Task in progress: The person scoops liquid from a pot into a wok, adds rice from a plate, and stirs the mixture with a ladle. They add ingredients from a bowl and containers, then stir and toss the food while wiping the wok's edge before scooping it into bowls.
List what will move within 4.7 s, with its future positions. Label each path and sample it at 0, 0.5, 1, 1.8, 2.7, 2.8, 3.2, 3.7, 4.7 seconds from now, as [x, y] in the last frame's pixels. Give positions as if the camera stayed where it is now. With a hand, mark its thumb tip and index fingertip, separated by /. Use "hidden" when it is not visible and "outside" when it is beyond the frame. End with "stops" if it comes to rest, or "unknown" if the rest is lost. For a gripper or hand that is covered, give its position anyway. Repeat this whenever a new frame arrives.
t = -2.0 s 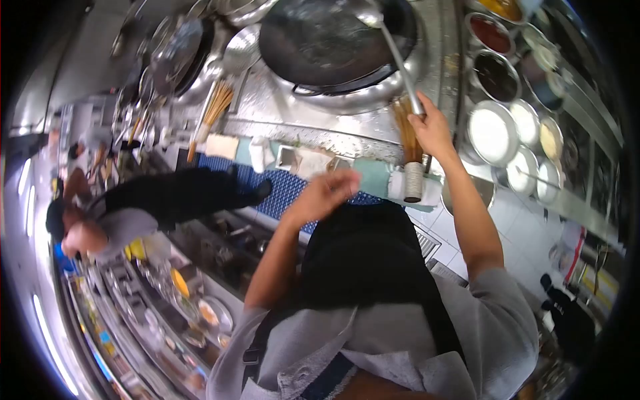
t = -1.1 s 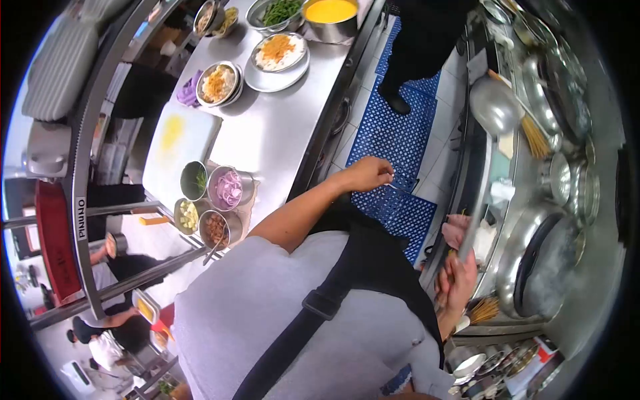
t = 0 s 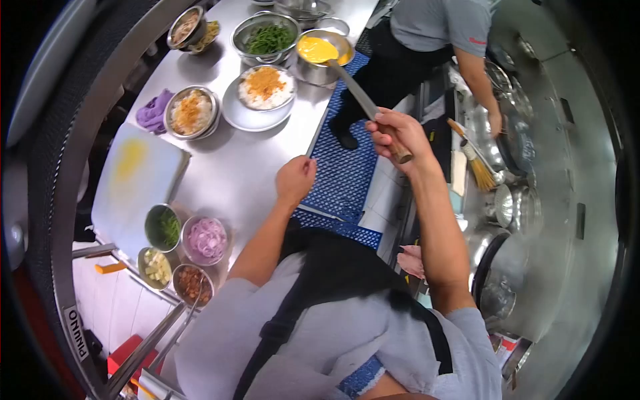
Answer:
steel ladle with wooden grip: [355, 92] [371, 94] [399, 141] [516, 291] [521, 313] [510, 305] [512, 307] [498, 336] [503, 351]
left hand: [314, 161]/[308, 166] [315, 162]/[309, 166] [323, 169]/[316, 172] [327, 240]/[322, 235] [354, 216]/[351, 212] [356, 213]/[356, 210] [370, 208]/[370, 205] [383, 226]/[381, 224] [380, 232]/[381, 231]
right hand: [377, 115]/[368, 112] [400, 119]/[393, 120] [415, 184]/[402, 168] [497, 325]/[498, 304] [497, 323]/[505, 323] [488, 315]/[494, 314] [491, 316]/[493, 316] [488, 343]/[486, 343] [490, 357]/[493, 354]

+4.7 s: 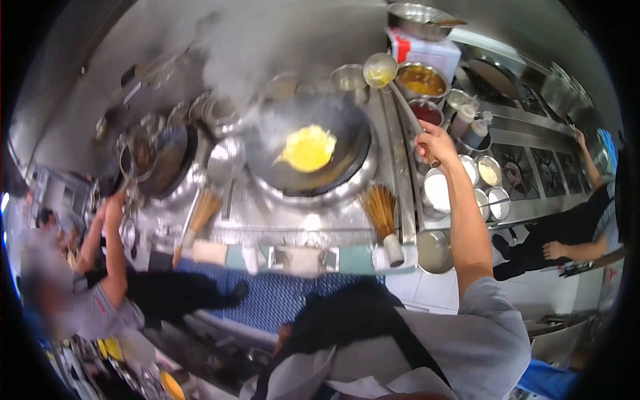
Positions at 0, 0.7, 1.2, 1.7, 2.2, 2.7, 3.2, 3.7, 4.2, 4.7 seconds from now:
black wok: [310, 143] [310, 143] [310, 143] [310, 143] [310, 143] [300, 161] [298, 171] [300, 166] [305, 146] [305, 148]
steel ladle with wooden grip: [404, 108] [331, 164] [332, 180] [344, 176] [339, 163] [330, 167] [336, 169] [337, 168] [331, 194] [352, 184]
left hand: [292, 317]/[291, 314] [289, 322]/[290, 325] [282, 320]/[284, 324] [265, 305]/[268, 311] [265, 223]/[268, 224] [311, 219]/[305, 223] [313, 238]/[308, 241] [315, 232]/[309, 237] [313, 192]/[307, 195] [313, 196]/[307, 198]
right hand: [416, 140]/[412, 123] [338, 204]/[342, 182] [345, 207]/[345, 193] [350, 207]/[351, 194] [344, 195]/[347, 182] [352, 206]/[347, 183] [370, 220]/[359, 194] [365, 223]/[359, 198] [358, 237]/[352, 214] [392, 223]/[380, 199]

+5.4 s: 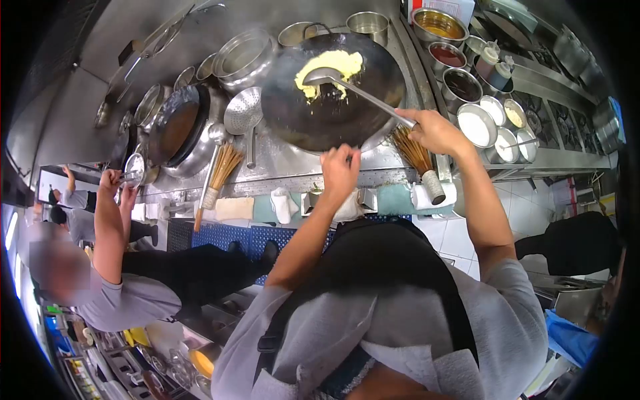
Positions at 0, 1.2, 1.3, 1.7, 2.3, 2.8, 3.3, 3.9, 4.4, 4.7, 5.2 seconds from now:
black wok: [333, 92] [332, 93] [331, 83] [332, 85] [309, 98] stops
steel ladle with wooden grip: [370, 99] [375, 89] [363, 96] [365, 116] [352, 109] [356, 116] stops
smaller steel rice bowl: hidden hidden hidden hidden outside outside outside outside outside outside [220, 329]
larger steel rice bowl: [246, 392] [246, 392] [246, 392] [246, 392] [246, 392] [246, 392] [246, 392] [246, 392] [243, 394] [232, 389] [287, 266]
left hand: [359, 152]/[353, 156] [353, 148]/[347, 150] [349, 130]/[344, 131] [352, 127]/[346, 127] [341, 182]/[336, 174] [343, 310]/[341, 310] [290, 380]/[292, 376] outside outside outside [235, 352]/[233, 348]
right hand: [417, 136]/[401, 111] [405, 130]/[400, 111] [385, 128]/[383, 112] [393, 147]/[385, 125] [356, 160]/[351, 140] [327, 219]/[327, 220] [366, 249]/[368, 247] [253, 387]/[256, 385] [245, 387]/[246, 385] [238, 377]/[241, 377] [316, 251]/[315, 253]

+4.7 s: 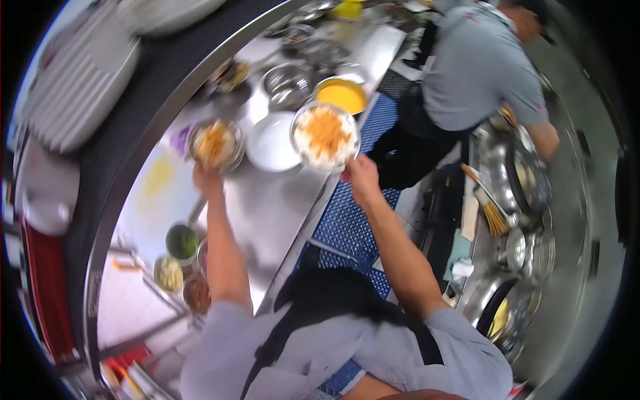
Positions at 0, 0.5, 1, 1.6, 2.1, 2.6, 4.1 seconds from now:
smaller steel rice bowl: [213, 143] [446, 209] [535, 293] [530, 273] [511, 269] [443, 229] hidden
larger steel rice bowl: [325, 136] [468, 301] [487, 364] [541, 309] [545, 291] [454, 229] hidden
left hand: [209, 160]/[208, 163] [424, 215]/[426, 214] [531, 290]/[529, 286] [520, 277]/[517, 277] [501, 271]/[499, 270] [427, 236]/[432, 230] [477, 351]/[471, 352]
right hand: [347, 160]/[344, 163] [463, 321]/[461, 318] [467, 381]/[463, 382] [533, 318]/[532, 318] [537, 303]/[536, 304] [483, 347]/[488, 348] [466, 385]/[468, 381]

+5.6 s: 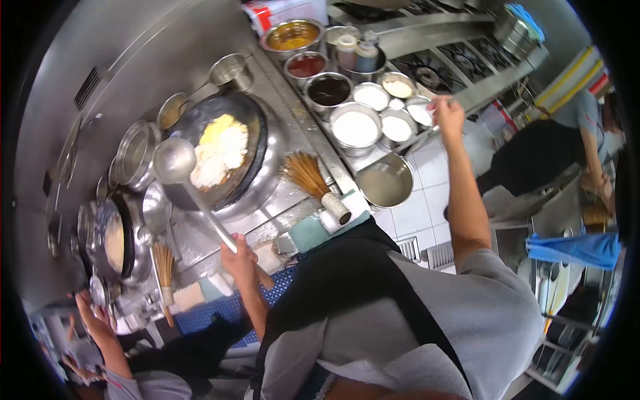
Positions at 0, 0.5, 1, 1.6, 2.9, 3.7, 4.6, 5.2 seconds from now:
steel ladle with wooden grip: [208, 212] [190, 240] [221, 199] [236, 195] [236, 205] [215, 236] [186, 150] [189, 126]
small metal seasoning spoon: [420, 104] [445, 112] [412, 82] [406, 87] [415, 84] [340, 46] [392, 121] [392, 121]
left hand: [240, 234]/[238, 236] [228, 252]/[224, 256] [254, 227]/[253, 232] [268, 222]/[268, 228] [270, 233]/[269, 236] [249, 256]/[249, 260] [256, 268]/[262, 258] [209, 227]/[210, 224]
right hand: [438, 97]/[433, 99] [458, 107]/[456, 105] [425, 83]/[424, 80] [417, 85]/[414, 85] [432, 77]/[428, 77] [340, 55]/[345, 55] [151, 115]/[167, 126] [152, 83]/[164, 91]

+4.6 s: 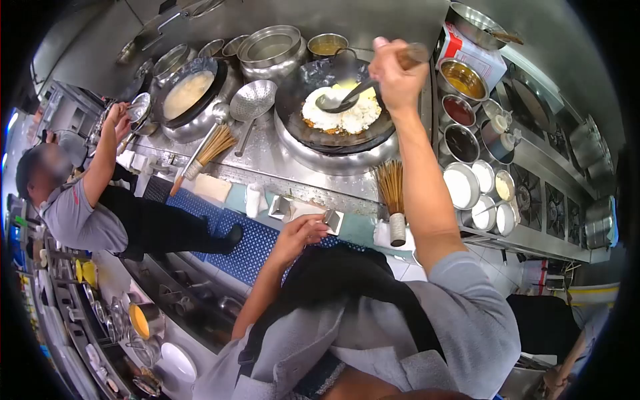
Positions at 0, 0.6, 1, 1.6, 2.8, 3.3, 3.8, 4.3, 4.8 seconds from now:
black wok: [335, 103] [335, 103] [329, 121] [325, 109] [324, 106] [327, 113] [334, 102] stops
steel ladle with wooden grip: [362, 88] [361, 71] [336, 75] [311, 98] [316, 97] [334, 73] [344, 70] [355, 68] [342, 71]
left hand: [314, 219]/[322, 216] [310, 156]/[311, 154] [320, 173]/[311, 179] [319, 163]/[308, 172] [322, 153]/[313, 162] [326, 167]/[315, 178] [333, 142]/[322, 150] stops
right hand: [375, 39]/[378, 60] [379, 17]/[384, 32] [350, 17]/[357, 31] [322, 27]/[327, 42] [334, 25]/[337, 43] [352, 8]/[358, 23] [340, 20]/[347, 32] [360, 14]/[366, 25] [335, 32]/[342, 45]

